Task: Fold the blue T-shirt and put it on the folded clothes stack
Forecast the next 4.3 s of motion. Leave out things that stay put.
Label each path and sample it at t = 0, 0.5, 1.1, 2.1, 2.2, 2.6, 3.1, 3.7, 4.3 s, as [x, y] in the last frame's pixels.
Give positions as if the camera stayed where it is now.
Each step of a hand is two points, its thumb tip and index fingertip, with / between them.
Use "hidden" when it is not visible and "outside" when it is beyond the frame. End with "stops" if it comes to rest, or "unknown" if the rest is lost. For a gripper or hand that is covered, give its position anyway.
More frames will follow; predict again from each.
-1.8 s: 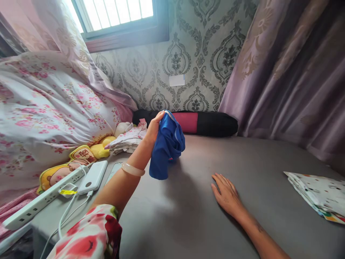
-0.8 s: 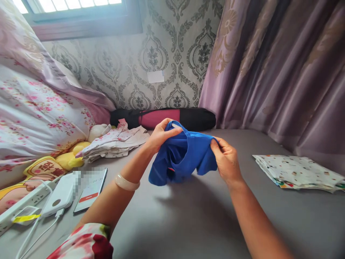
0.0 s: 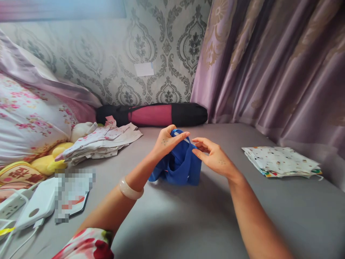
blue Pepsi T-shirt: [180, 163] [180, 164] [182, 166] [183, 166] [182, 167] [177, 165] [181, 154] [183, 135] [184, 132]
left hand: [191, 132]/[174, 137] [176, 135]/[173, 136] [170, 153]/[171, 152] [165, 149]/[162, 149] [160, 146]/[158, 147] [154, 135]/[152, 136] [144, 111]/[145, 111] [148, 90]/[149, 93] [152, 90]/[152, 95]
right hand: [193, 150]/[191, 142] [196, 143]/[194, 146] [201, 141]/[199, 145] [202, 150]/[200, 149] [202, 149]/[199, 150] [207, 137]/[202, 138] [234, 123]/[229, 122] [223, 92]/[219, 95] [227, 102]/[220, 105]

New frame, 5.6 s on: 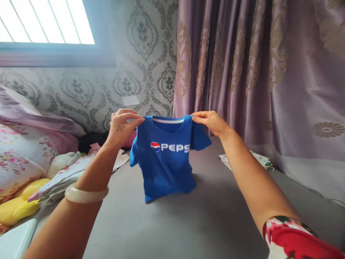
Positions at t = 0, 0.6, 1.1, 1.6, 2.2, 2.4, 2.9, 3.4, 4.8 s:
blue Pepsi T-shirt: [167, 157] [170, 150] [170, 150] [169, 149] [167, 147] [162, 154] [164, 180] [169, 203] [173, 198]
left hand: [144, 117]/[142, 119] [144, 114]/[141, 115] [137, 108]/[136, 110] [136, 112]/[137, 113] [130, 113]/[131, 113] [121, 114]/[122, 111] [116, 121]/[116, 116] [147, 154]/[148, 155] [156, 158]/[155, 159]
right hand: [191, 115]/[191, 116] [189, 113]/[191, 116] [194, 108]/[193, 111] [192, 109]/[191, 112] [193, 110]/[191, 110] [197, 111]/[194, 109] [195, 111]/[193, 113] [185, 149]/[184, 149] [180, 154]/[180, 156]

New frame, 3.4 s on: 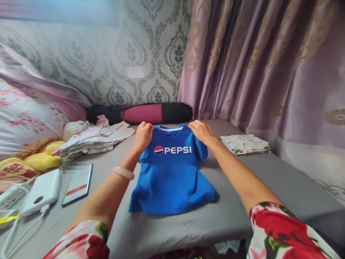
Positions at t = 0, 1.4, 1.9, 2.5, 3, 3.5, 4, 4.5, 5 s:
left hand: [153, 127]/[154, 129] [160, 134]/[159, 135] [161, 134]/[160, 135] [160, 134]/[157, 135] [149, 137]/[145, 141] [143, 142]/[139, 143] [143, 142]/[137, 145] [138, 140]/[139, 140] [138, 141]/[136, 143]
right hand: [189, 126]/[188, 127] [183, 133]/[183, 135] [180, 133]/[181, 134] [181, 133]/[181, 134] [192, 133]/[192, 138] [193, 138]/[195, 139] [196, 138]/[198, 140] [199, 136]/[199, 136] [203, 138]/[204, 138]

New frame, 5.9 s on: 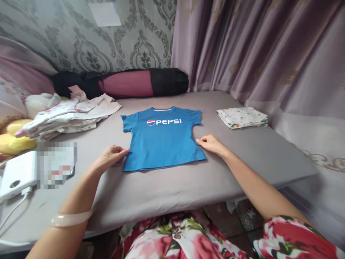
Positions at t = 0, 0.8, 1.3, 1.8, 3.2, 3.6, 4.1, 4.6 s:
left hand: [133, 150]/[124, 158] [133, 157]/[127, 154] [142, 150]/[141, 151] [152, 146]/[149, 136] [162, 113]/[156, 109] [160, 110]/[155, 107] [162, 127]/[159, 120] [170, 156]/[169, 140]
right hand: [195, 141]/[201, 146] [202, 148]/[200, 145] [192, 143]/[190, 145] [183, 141]/[185, 132] [168, 113]/[173, 108] [169, 111]/[173, 107] [169, 128]/[170, 121] [177, 151]/[174, 138]

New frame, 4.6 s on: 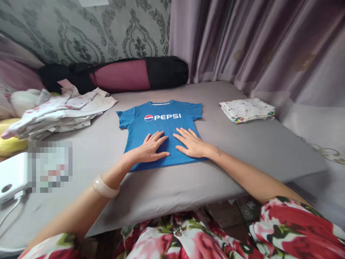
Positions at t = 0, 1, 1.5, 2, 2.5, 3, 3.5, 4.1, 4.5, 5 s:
blue Pepsi T-shirt: [162, 132] [162, 132] [167, 137] [172, 138] [171, 135] [164, 134] [160, 138] stops
left hand: [170, 154]/[168, 137] [190, 117]/[191, 118] [199, 112]/[198, 113] [199, 114]/[197, 114] [192, 104]/[191, 103] [175, 105]/[173, 104] [170, 112]/[169, 104] [171, 113]/[171, 110] [170, 114]/[171, 109] [173, 114]/[171, 107]
right hand: [177, 148]/[173, 135] [204, 131]/[199, 130] [203, 134]/[200, 135] [198, 138]/[201, 143] [199, 144]/[203, 145] [198, 143]/[198, 144] [198, 139]/[194, 140] [180, 119]/[179, 114] [179, 108]/[179, 104] [179, 107]/[179, 103]

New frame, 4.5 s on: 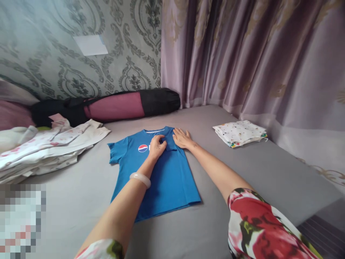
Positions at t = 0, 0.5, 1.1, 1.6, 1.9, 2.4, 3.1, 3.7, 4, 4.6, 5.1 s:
left hand: [164, 141]/[165, 137] [167, 142]/[165, 134] [166, 143]/[167, 135] [168, 144]/[170, 138] [166, 143]/[167, 138] [172, 145]/[173, 142] [156, 141]/[159, 135] [153, 157]/[153, 151] [127, 183]/[126, 171] [117, 196]/[113, 195] [116, 195]/[114, 199]
right hand: [173, 135]/[173, 130] [173, 134]/[173, 129] [172, 140]/[172, 134] [177, 135]/[172, 134] [171, 136]/[170, 132] [176, 131]/[174, 128] [164, 135]/[170, 130] [164, 135]/[170, 130] [163, 135]/[169, 130] [137, 144]/[141, 137] [139, 138]/[143, 132]

